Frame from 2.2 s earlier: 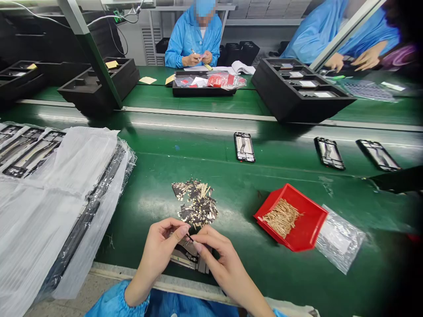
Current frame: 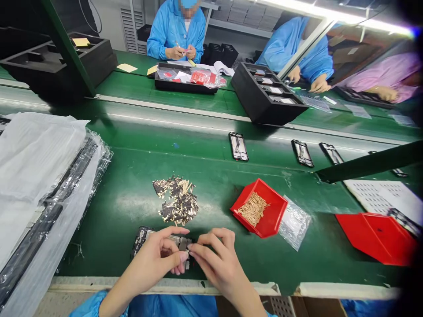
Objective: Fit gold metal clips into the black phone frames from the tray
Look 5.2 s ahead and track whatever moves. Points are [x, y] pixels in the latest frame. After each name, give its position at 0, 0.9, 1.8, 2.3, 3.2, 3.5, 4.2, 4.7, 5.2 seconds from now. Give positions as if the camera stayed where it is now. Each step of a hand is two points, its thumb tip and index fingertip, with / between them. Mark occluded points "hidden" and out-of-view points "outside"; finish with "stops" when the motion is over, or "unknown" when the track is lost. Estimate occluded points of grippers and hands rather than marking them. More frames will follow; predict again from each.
black phone frame: [161, 247] [161, 247] [161, 247] [169, 255] [173, 259] [171, 257] [173, 250] [173, 255] [175, 262]
small black and gold clip: [188, 251] [181, 239] [181, 239] hidden hidden hidden hidden hidden hidden
left hand: [189, 253]/[187, 232] [158, 260]/[164, 231] [159, 261]/[165, 231] [161, 261]/[168, 248] [174, 274]/[176, 233] [170, 247]/[171, 228] [162, 245]/[165, 247] [160, 248]/[172, 248] [169, 241]/[171, 238]
right hand: [196, 246]/[190, 246] [185, 237]/[184, 243] [184, 237]/[184, 242] [185, 244]/[181, 243] [193, 240]/[190, 242] [194, 242]/[187, 245] [192, 251]/[190, 255] [187, 250]/[179, 245] [202, 251]/[185, 237]

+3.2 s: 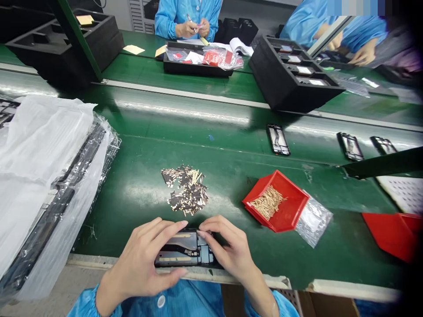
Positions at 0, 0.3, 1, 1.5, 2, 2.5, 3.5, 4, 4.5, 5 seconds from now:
black phone frame: [183, 247] [181, 245] [183, 239] [182, 244] [187, 253] [176, 219] [173, 218] [178, 220] [180, 220] [187, 219]
left hand: [183, 262]/[186, 223] [179, 236]/[181, 218] [171, 233]/[174, 235] [169, 235]/[182, 237] [178, 230]/[180, 227] [180, 225]/[187, 220] [179, 225]/[186, 222] [182, 222]/[181, 217] stops
right hand: [203, 231]/[200, 232] [204, 232]/[197, 235] [202, 241]/[200, 245] [196, 239]/[188, 234] [216, 243]/[195, 227] [192, 186]/[188, 202] [190, 185]/[188, 197] stops

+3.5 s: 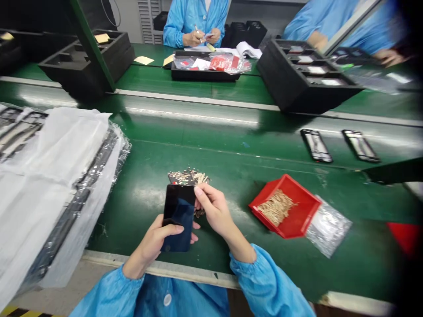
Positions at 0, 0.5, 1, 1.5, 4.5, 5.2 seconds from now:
black phone frame: [178, 218] [187, 222] [190, 221] [198, 221] [267, 121] [267, 121]
black phone frame: hidden hidden hidden hidden [157, 239] [181, 244]
left hand: [184, 227]/[191, 224] [187, 224]/[186, 219] [186, 223]/[187, 219] [187, 224]/[189, 219] [151, 245]/[159, 231] [188, 189]/[181, 197]

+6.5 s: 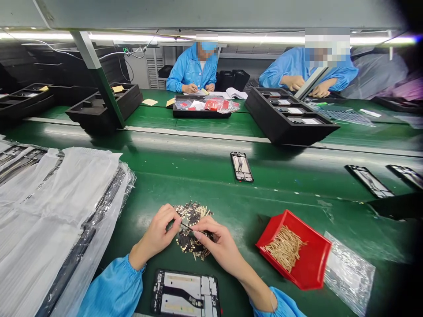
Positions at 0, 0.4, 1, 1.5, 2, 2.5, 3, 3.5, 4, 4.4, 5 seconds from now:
black phone frame: [186, 295] [186, 295] [186, 295] [186, 295] [186, 295] [186, 295] [186, 295] [186, 295] [192, 306] [193, 303] [184, 302]
small black and gold clip: [186, 226] [187, 227] [189, 239] [220, 280] [219, 295] [212, 293] [202, 279] [201, 281] hidden hidden hidden
left hand: [180, 218]/[177, 229] [181, 219]/[184, 226] [182, 239]/[190, 241] [221, 288]/[218, 297] [217, 302]/[220, 301] [216, 307]/[215, 281] [172, 309]/[186, 280] [175, 308]/[186, 279] [177, 314]/[188, 297] [176, 316]/[187, 275] outside/[185, 267]
right hand: [194, 232]/[189, 233] [195, 231]/[192, 235] [241, 253]/[234, 250] [245, 290]/[232, 280] [284, 276]/[273, 268] [224, 294]/[215, 291] [204, 278]/[205, 288] [206, 280]/[203, 285] [209, 292]/[207, 288] [208, 286]/[206, 284] [204, 279]/[202, 283]

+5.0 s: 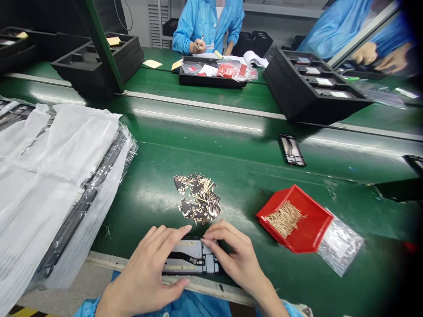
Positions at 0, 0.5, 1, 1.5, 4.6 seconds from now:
black phone frame: [187, 256] [185, 243] [186, 244] [184, 249] [271, 141]
left hand: [178, 267]/[190, 228] [173, 236]/[176, 228] [167, 240]/[170, 243] [167, 244]/[171, 261] [150, 245]/[160, 237]
right hand: [207, 239]/[205, 242] [206, 244]/[201, 248] [198, 244]/[195, 242] [191, 250]/[187, 248] [212, 187]/[210, 194]

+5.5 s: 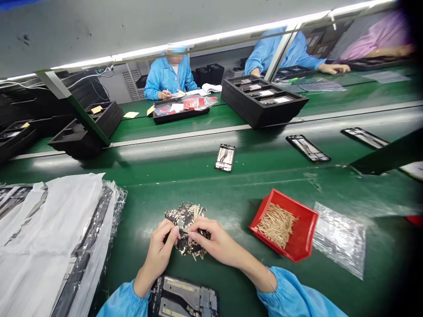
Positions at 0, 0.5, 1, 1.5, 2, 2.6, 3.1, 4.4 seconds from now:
black phone frame: [184, 299] [184, 299] [184, 299] [184, 299] [184, 299] [184, 299] [184, 299] [193, 310]
small black and gold clip: [183, 232] [180, 236] [206, 279] [217, 284] [207, 281] [203, 292] [201, 292] hidden
left hand: [177, 227]/[179, 240] [175, 235]/[181, 229] [204, 283]/[210, 284] [218, 292]/[206, 315] [215, 297]/[214, 268] outside/[189, 284] outside/[188, 283] outside/[188, 272]
right hand: [186, 231]/[187, 241] [188, 240]/[183, 243] [299, 246]/[292, 233] [230, 274]/[224, 278] [220, 286]/[211, 284] [206, 291]/[205, 302] [204, 289]/[205, 301] [206, 277]/[211, 290]

